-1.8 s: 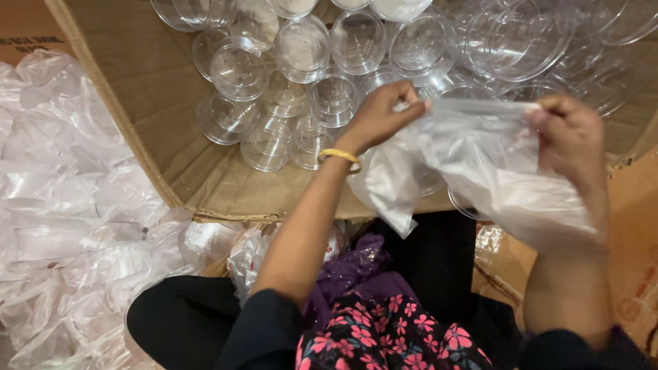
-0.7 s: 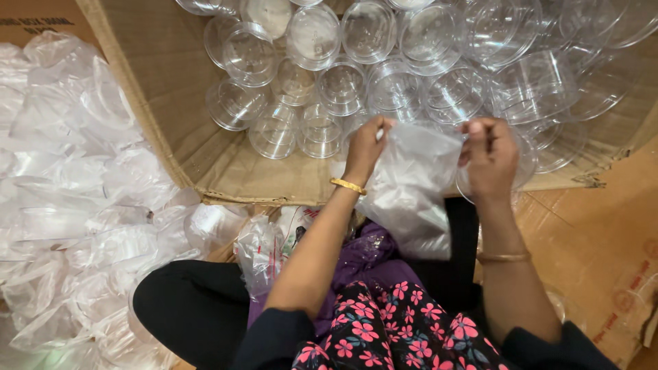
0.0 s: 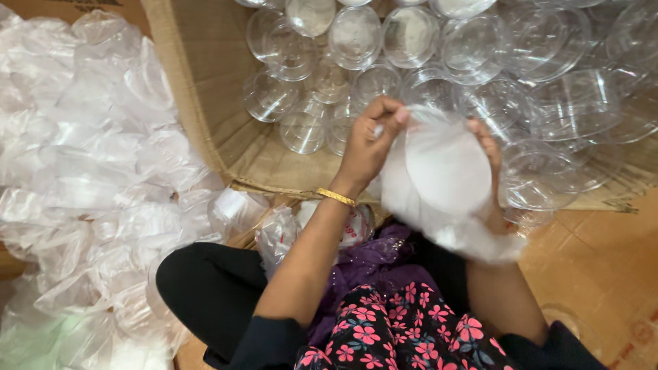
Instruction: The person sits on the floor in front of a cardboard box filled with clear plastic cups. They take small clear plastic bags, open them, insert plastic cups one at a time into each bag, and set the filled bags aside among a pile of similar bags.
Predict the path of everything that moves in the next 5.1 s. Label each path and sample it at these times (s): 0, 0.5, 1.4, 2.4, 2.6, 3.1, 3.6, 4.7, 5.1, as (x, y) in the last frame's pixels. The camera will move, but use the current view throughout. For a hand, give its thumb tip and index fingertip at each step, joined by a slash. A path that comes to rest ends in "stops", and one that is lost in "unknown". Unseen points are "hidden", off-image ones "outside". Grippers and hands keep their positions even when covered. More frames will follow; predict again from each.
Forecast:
bunch of clear plastic bags: (396, 190) (121, 147) (326, 223) (324, 224) (321, 226) (323, 225) (325, 229) (321, 219) (325, 220)
clear plastic bag: (450, 180) (169, 133) hidden hidden hidden hidden hidden hidden hidden
clear plastic cup: (448, 170) (192, 141) hidden hidden hidden hidden hidden hidden hidden
clear plastic cup: hidden hidden (541, 185) (405, 139) (386, 148) (384, 153) (387, 157) (522, 110) hidden
clear round plastic lid: hidden hidden hidden (363, 152) (363, 152) (365, 153) (369, 158) (366, 163) (353, 162)
left hand: (405, 114)/(406, 117) (62, 74)/(67, 81) (371, 153)/(373, 150) (337, 148)/(361, 120) (351, 154)/(367, 121) (361, 160)/(368, 125) (364, 165)/(371, 131) (339, 147)/(348, 144) (321, 143)/(333, 143)
right hand: (473, 132)/(457, 127) (471, 135)/(451, 128) (506, 198)/(571, 169) (429, 142)/(431, 123) (389, 164)/(407, 127) (379, 187)/(387, 121) (377, 193)/(386, 128) (489, 111)/(530, 82) (526, 150)/(516, 124)

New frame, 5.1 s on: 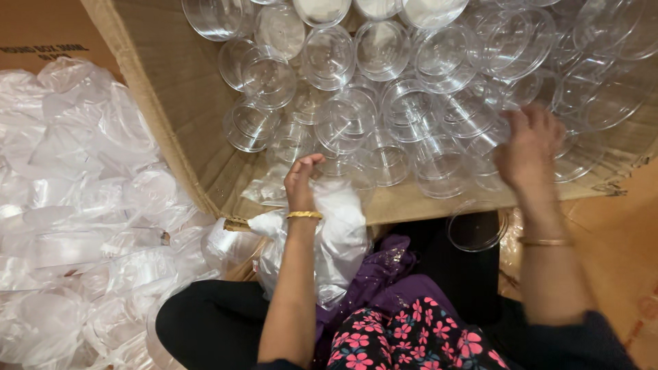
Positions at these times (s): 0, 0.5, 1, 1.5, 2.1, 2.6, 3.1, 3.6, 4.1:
bunch of clear plastic bags: (321, 236) (316, 246) (318, 243) (316, 247) (314, 246) (311, 247) (317, 243) (286, 251) (322, 246)
clear round plastic lid: (341, 175) (330, 168) (302, 150) (333, 156) (322, 158) (322, 159) (327, 157) hidden hidden
clear plastic cup: (345, 121) (349, 119) (337, 130) (357, 143) (350, 151) (352, 154) (353, 151) (335, 174) hidden
clear round plastic lid: (477, 226) (478, 214) (480, 204) (356, 152) (340, 161) (339, 164) (345, 162) hidden hidden
left hand: (307, 160)/(318, 159) (300, 175)/(337, 144) (281, 169)/(313, 133) (293, 175)/(320, 136) (307, 179)/(327, 132) (309, 179)/(330, 134) (315, 179)/(334, 135) (275, 168)/(277, 157) (305, 158)/(320, 158)
right hand: (509, 143)/(495, 119) (383, 152)/(385, 135) (473, 195)/(485, 177) (345, 180)/(358, 115) (335, 200)/(333, 125) (335, 201)/(333, 124) (344, 196)/(346, 121) (365, 204)/(358, 144) (360, 187)/(366, 147)

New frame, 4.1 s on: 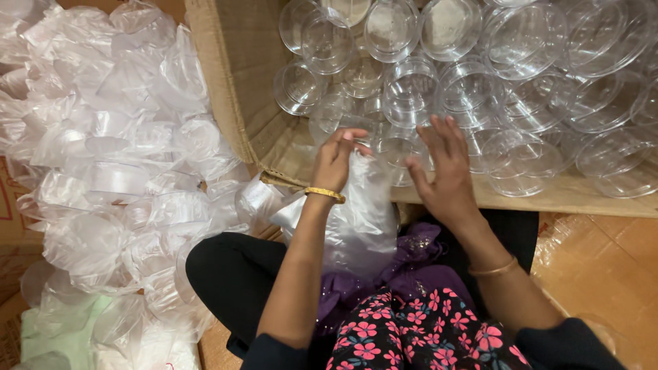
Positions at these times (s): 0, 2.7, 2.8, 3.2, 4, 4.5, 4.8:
bunch of clear plastic bags: (350, 221) (371, 200) (375, 203) (356, 224) (240, 301) (306, 252) (306, 243)
clear plastic bag: hidden (427, 167) (436, 168) (439, 175) (193, 143) stops
clear plastic cup: hidden hidden (426, 171) (433, 172) (193, 142) stops
left hand: (349, 132)/(363, 134) (408, 132)/(409, 133) (401, 147)/(398, 150) (384, 158)/(384, 159) (207, 213)/(224, 208) (279, 188)/(270, 174) (284, 180)/(285, 184)

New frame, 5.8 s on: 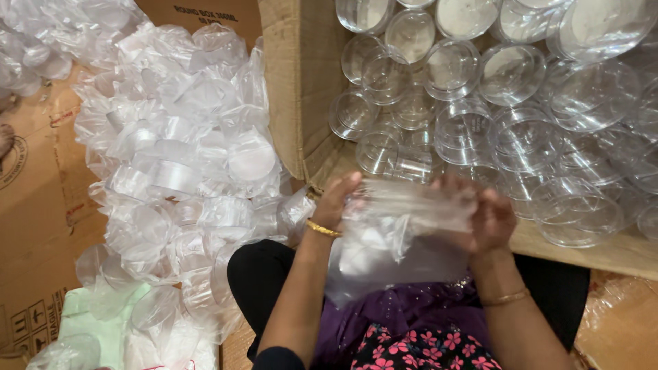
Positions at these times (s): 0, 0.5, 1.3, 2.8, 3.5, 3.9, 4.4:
bunch of clear plastic bags: (370, 252) (335, 240) (337, 293) (377, 243) (385, 247) (394, 243) (377, 195)
clear plastic bag: (411, 221) (420, 212) (412, 234) (278, 178) stops
clear plastic cup: (413, 164) (413, 164) (401, 234) (281, 183) stops
clear plastic bag: hidden hidden hidden hidden hidden (420, 217) (450, 166)
left hand: (356, 175)/(359, 188) (380, 176)/(373, 168) (370, 219)/(371, 200) (374, 174)/(382, 175) (394, 174)/(399, 186) (391, 160)/(395, 173) (428, 125)/(421, 124)
right hand: (481, 200)/(463, 209) (455, 192)/(454, 187) (414, 200)/(411, 194) (384, 187)/(382, 177) (427, 175)/(419, 169) (473, 179)/(464, 193) (506, 127)/(502, 121)

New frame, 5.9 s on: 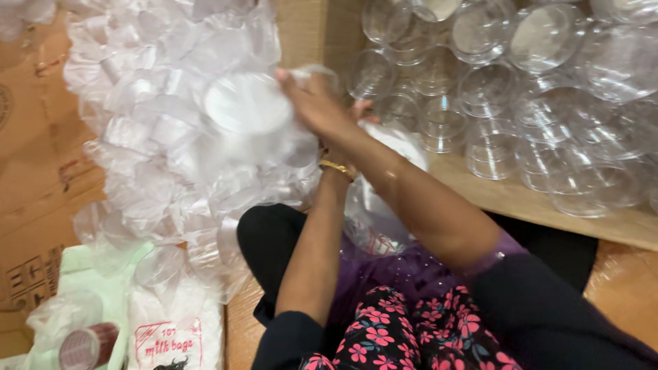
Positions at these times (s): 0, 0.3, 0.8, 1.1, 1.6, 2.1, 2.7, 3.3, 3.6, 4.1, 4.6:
bunch of clear plastic bags: (391, 170) (385, 193) (413, 187) (426, 198) (429, 216) (423, 209) (435, 220) (428, 225) (424, 226) (400, 213) (403, 227)
clear plastic bag: (247, 115) (114, 145) (114, 145) (114, 145) (114, 145) (114, 145) (114, 145) (114, 145) (114, 145) hidden hidden
clear plastic cup: (247, 103) (114, 144) (114, 144) (114, 144) (114, 144) (114, 144) (114, 144) (114, 144) (114, 144) hidden hidden
clear plastic bag: hidden hidden hidden hidden hidden hidden (523, 184) (515, 196) (497, 179) (480, 175) (468, 150)
clear plastic cup: hidden hidden hidden hidden hidden (492, 144) (492, 144) (492, 144) (491, 147) (452, 162) (458, 167)
left hand: (360, 112)/(364, 103) (370, 109)/(383, 118) (425, 120)/(425, 120) (433, 128)/(432, 132) (443, 142)/(451, 137) (447, 146)/(454, 143) (452, 160)/(439, 167) (445, 151)/(457, 135) (445, 150)/(447, 145) (418, 140)/(430, 130) (411, 151)/(415, 149)
right hand: (283, 77)/(297, 106) (320, 86)/(317, 57) (446, 131)/(448, 141) (465, 134)/(458, 131) (473, 159)/(474, 141) (473, 155)/(473, 151) (574, 187)/(554, 179) (494, 179)/(502, 166) (513, 175)/(515, 150) (479, 161)/(478, 151) (457, 179)/(458, 174)

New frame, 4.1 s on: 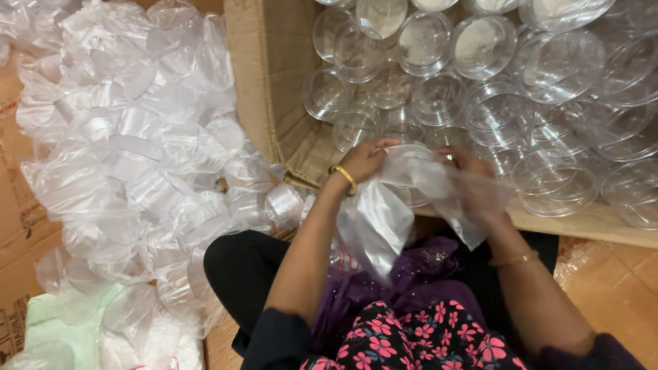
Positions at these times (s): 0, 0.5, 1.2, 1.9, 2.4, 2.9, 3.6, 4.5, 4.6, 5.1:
bunch of clear plastic bags: (375, 224) (382, 236) (410, 192) (390, 208) (378, 221) (348, 212) (368, 226) (377, 235) (374, 236) (390, 201)
clear plastic bag: (437, 185) (428, 158) (109, 85) hidden hidden hidden hidden hidden hidden hidden
clear plastic cup: (411, 173) (422, 175) (109, 85) hidden hidden hidden hidden hidden hidden hidden
clear plastic bag: hidden hidden hidden hidden (410, 192) (358, 161) (435, 165) (234, 155) (176, 80) hidden
clear plastic cup: (356, 128) (356, 128) (356, 128) (356, 128) (356, 128) (355, 140) (417, 167) (239, 152) (171, 77) hidden
left hand: (385, 150)/(396, 139) (382, 160)/(385, 158) (368, 138)/(372, 137) (375, 147)/(384, 153) (368, 163)/(359, 169) (329, 136)/(328, 135) (373, 157)/(373, 164) (354, 133)/(354, 125) (373, 131)/(372, 119) (349, 124)/(370, 115)
right hand: (444, 166)/(442, 156) (428, 184)/(429, 178) (262, 91)/(250, 83) (410, 152)/(406, 155) (479, 152)/(464, 156) (381, 124)/(369, 113) (422, 160)/(418, 154) (256, 88)/(262, 109) (237, 55)/(235, 63) (418, 151)/(405, 158)

